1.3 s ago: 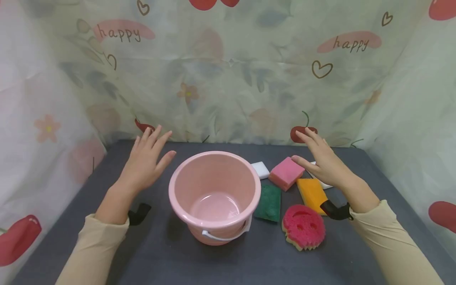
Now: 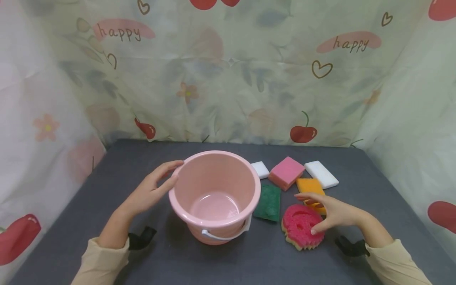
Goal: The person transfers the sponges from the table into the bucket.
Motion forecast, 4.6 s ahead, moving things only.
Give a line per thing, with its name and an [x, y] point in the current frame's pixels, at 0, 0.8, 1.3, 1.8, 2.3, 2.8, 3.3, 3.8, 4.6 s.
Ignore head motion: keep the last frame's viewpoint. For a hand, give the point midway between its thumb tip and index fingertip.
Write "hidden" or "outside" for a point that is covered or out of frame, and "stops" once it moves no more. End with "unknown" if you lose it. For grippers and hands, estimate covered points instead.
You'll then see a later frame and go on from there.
round pink and yellow smiley sponge: [303, 226] [303, 226] [303, 226] [303, 224] [302, 217] [299, 204] [297, 191] [297, 179] [293, 168]
right hand: [300, 209] [300, 216] [299, 217] [299, 216] [298, 210] [297, 199] [296, 188] [297, 177] [295, 167]

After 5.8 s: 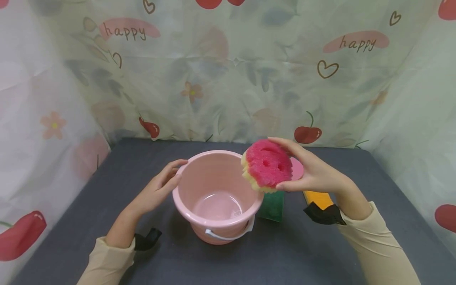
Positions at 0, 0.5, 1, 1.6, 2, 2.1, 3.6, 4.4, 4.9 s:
round pink and yellow smiley sponge: [267, 165] [252, 165] [240, 171] [235, 179] [233, 184] [233, 185] [232, 187] [233, 203] [233, 203]
right hand: [271, 164] [257, 164] [244, 170] [237, 176] [233, 182] [232, 183] [230, 184] [232, 184] [240, 176]

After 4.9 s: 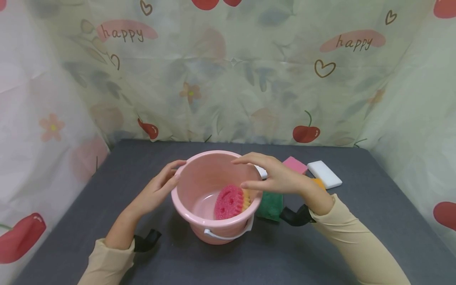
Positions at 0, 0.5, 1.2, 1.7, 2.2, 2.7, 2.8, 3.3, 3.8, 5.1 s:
right hand: [238, 176] [248, 171] [271, 156] [281, 152] [291, 156] [299, 160] [299, 160] [299, 163] [298, 163] [305, 154]

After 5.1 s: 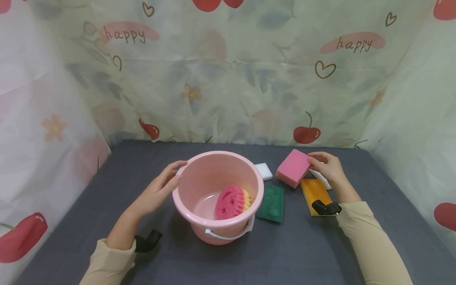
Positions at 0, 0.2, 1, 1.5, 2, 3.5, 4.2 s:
pink rectangular sponge: [294, 168] [294, 166] [290, 161] [288, 158] [285, 154] [269, 148] [249, 161]
right hand: [305, 155] [305, 153] [303, 148] [301, 144] [298, 139] [286, 132] [264, 142]

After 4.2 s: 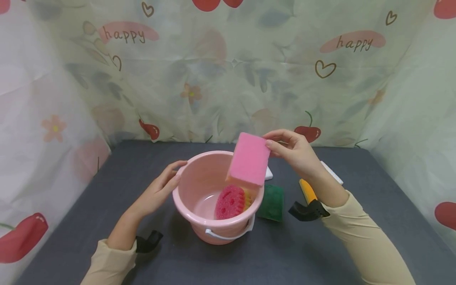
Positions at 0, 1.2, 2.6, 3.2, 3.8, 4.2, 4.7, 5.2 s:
pink rectangular sponge: [249, 161] [229, 178] [217, 188] [206, 202] stops
right hand: [264, 141] [241, 155] [227, 164] [221, 171] [226, 168] [238, 161] [257, 154] [269, 160]

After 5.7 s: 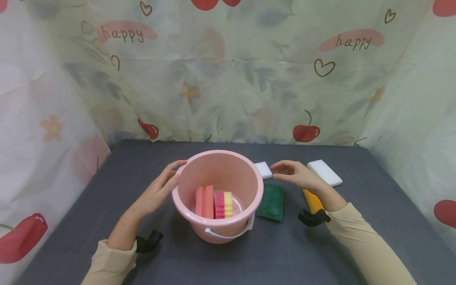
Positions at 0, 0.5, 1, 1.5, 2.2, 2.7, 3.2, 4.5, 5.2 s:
green scouring sponge: [271, 202] [271, 202] [271, 202] [271, 203] [272, 204] [272, 203] [273, 197] [279, 180] [280, 172]
right hand: [271, 171] [273, 181] [273, 184] [273, 186] [274, 186] [276, 182] [279, 175] [288, 161] [290, 154]

